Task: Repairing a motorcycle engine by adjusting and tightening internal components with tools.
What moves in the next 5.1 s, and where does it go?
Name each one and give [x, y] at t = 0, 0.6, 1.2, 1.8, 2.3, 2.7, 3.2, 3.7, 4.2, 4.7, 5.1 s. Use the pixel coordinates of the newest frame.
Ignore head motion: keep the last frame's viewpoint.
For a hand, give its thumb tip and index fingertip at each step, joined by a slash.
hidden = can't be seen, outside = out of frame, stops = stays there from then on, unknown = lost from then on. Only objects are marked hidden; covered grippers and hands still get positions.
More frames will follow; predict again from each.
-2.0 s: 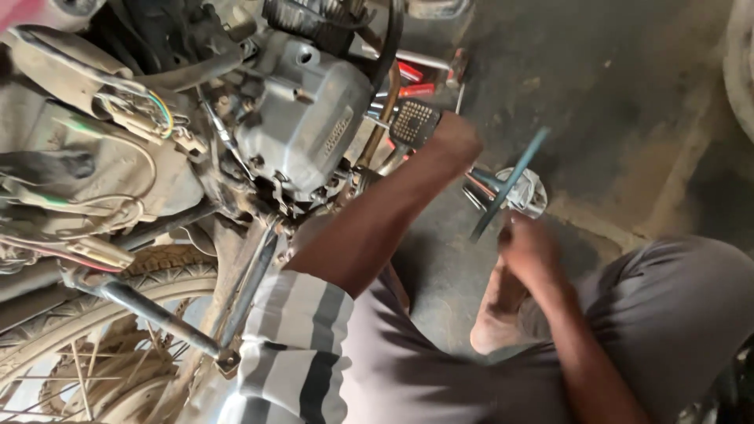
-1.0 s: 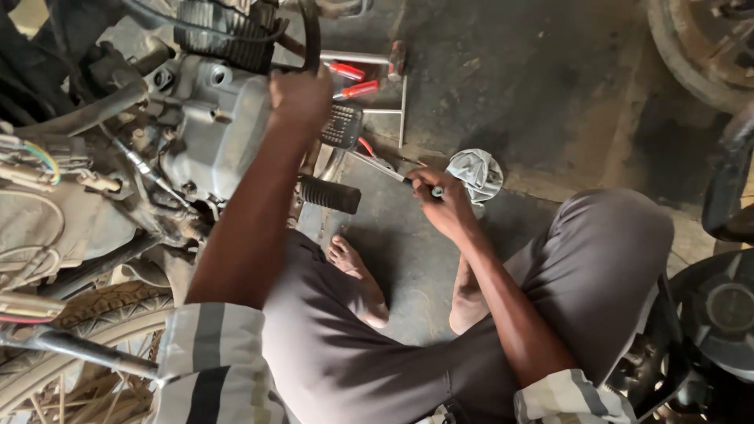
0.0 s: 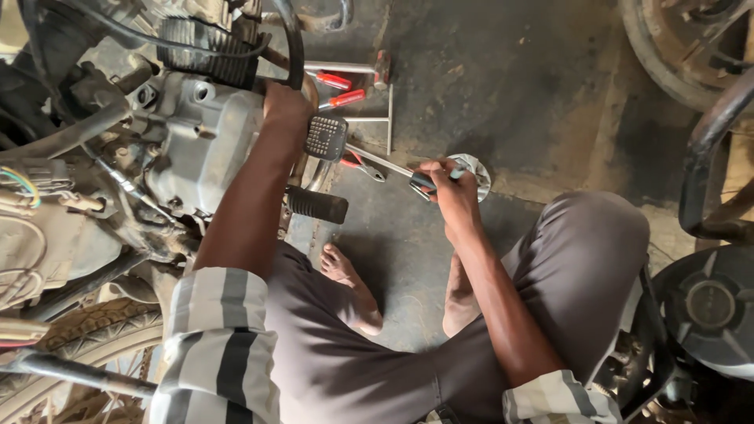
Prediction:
T-handle socket wrench with teal grip: [389, 165] [391, 162] [394, 166] [425, 144] [431, 136] [454, 119] [458, 122] [460, 103] [405, 160] [392, 189] [393, 190]
left hand: [299, 107]/[296, 98] [297, 118]/[297, 104] [304, 116]/[304, 102] [303, 106]/[306, 103] [319, 91]/[312, 81] [408, 130]/[409, 120] [409, 193]/[411, 192] [437, 150]/[444, 151] [254, 171]/[254, 167] [318, 178]/[307, 167] [376, 167]/[372, 166]
right hand: [431, 165]/[422, 170] [436, 163]/[426, 166] [435, 162]/[426, 166] [466, 153]/[452, 160] [476, 152]/[469, 148] [487, 146]/[473, 147] [496, 143]/[482, 141] [489, 130]/[482, 127] [464, 157]/[457, 142] [434, 160]/[431, 161] [427, 164]/[434, 171]

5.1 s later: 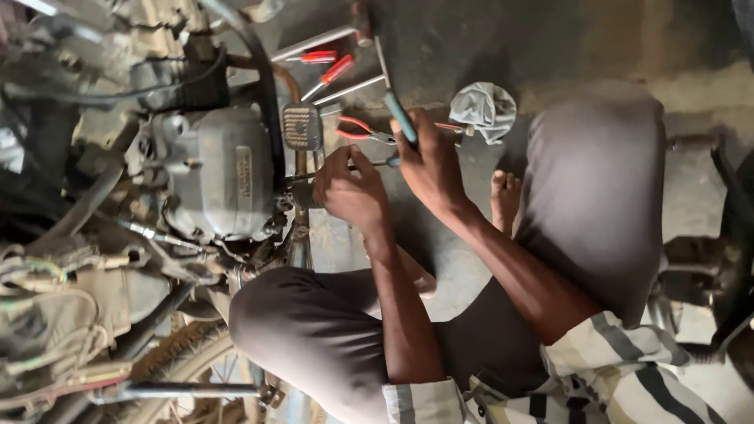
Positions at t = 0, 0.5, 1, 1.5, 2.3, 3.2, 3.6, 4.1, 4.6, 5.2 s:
T-handle socket wrench with teal grip: [375, 164] [370, 168] [373, 167] [365, 174] [365, 179] [359, 182] [358, 163] [355, 173] [360, 164] [363, 162]
left hand: [351, 148]/[348, 148] [359, 140]/[359, 153] [355, 141]/[353, 152] [415, 124]/[393, 95] [392, 104]/[411, 117] [364, 160]/[391, 186] [361, 190]/[389, 212] [376, 183]/[381, 172] [365, 170]/[379, 157] [372, 164]/[382, 150]
right hand: [396, 126]/[407, 130] [395, 129]/[397, 135] [398, 131]/[401, 150] [391, 162]/[403, 142] [383, 172]/[391, 159] [419, 167]/[431, 182] [401, 151]/[420, 124] [401, 176]/[388, 165] [435, 150]/[426, 124] [418, 160]/[399, 150]

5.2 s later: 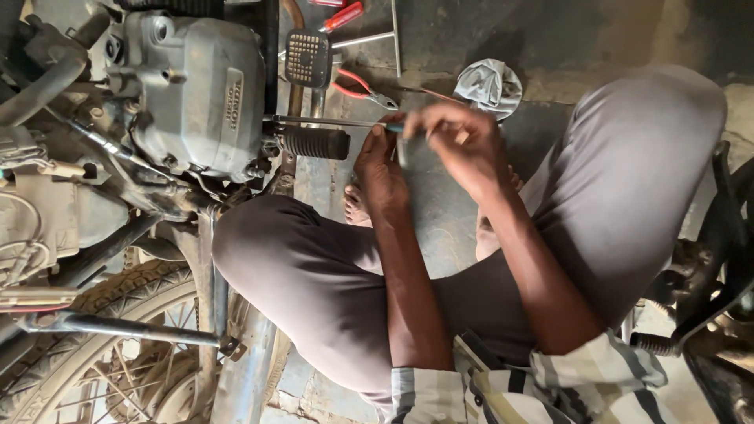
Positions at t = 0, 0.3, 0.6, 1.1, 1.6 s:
left hand: [378, 128]/[390, 115] [373, 130]/[385, 116] [364, 132]/[376, 119] [365, 133]/[374, 119] [362, 139]/[369, 120]
right hand: [432, 132]/[414, 117] [437, 168]/[429, 150] [437, 146]/[421, 132] [449, 143]/[431, 124] [437, 149]/[416, 132]

